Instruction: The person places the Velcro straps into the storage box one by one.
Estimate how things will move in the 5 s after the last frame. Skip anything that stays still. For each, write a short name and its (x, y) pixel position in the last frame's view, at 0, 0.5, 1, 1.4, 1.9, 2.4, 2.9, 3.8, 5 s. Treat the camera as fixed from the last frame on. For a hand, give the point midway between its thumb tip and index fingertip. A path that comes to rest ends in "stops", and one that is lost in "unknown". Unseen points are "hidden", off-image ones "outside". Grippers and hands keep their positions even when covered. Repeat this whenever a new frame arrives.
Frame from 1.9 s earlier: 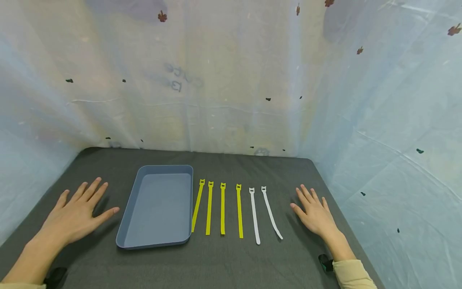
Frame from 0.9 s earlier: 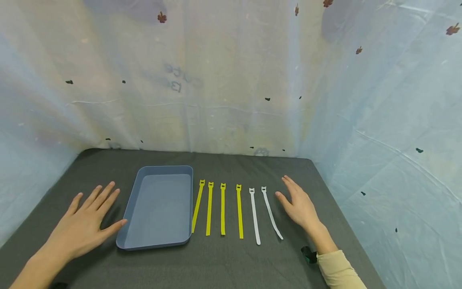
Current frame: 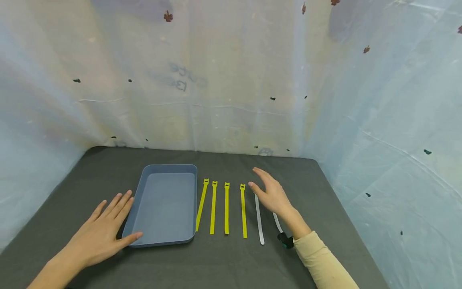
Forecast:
right hand: (248, 177) (229, 176) (215, 176) (208, 177) (203, 180) (201, 184) stops

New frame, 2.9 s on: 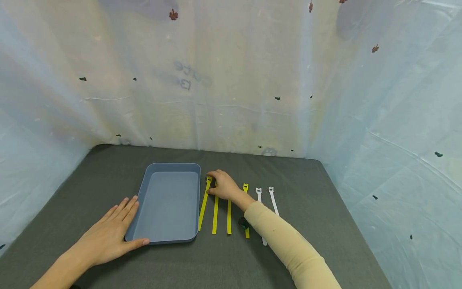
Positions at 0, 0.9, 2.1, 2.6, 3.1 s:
right hand: (203, 184) (203, 186) (205, 184) (206, 182) (208, 175)

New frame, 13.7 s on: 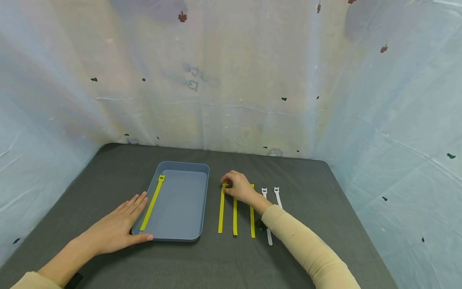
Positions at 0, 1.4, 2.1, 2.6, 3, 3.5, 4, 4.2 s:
yellow Velcro strap: (222, 207) (219, 208) (216, 201) (220, 187) (215, 183) (204, 177) (189, 179) hidden
right hand: (219, 188) (216, 186) (213, 176) (215, 167) (213, 162) (205, 156) (189, 156) unknown

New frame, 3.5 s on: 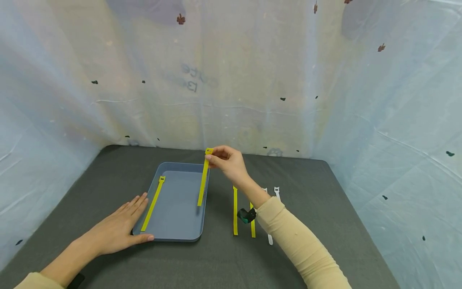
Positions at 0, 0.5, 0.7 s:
yellow Velcro strap: (204, 177) (189, 179) hidden
right hand: (204, 156) (189, 157) unknown

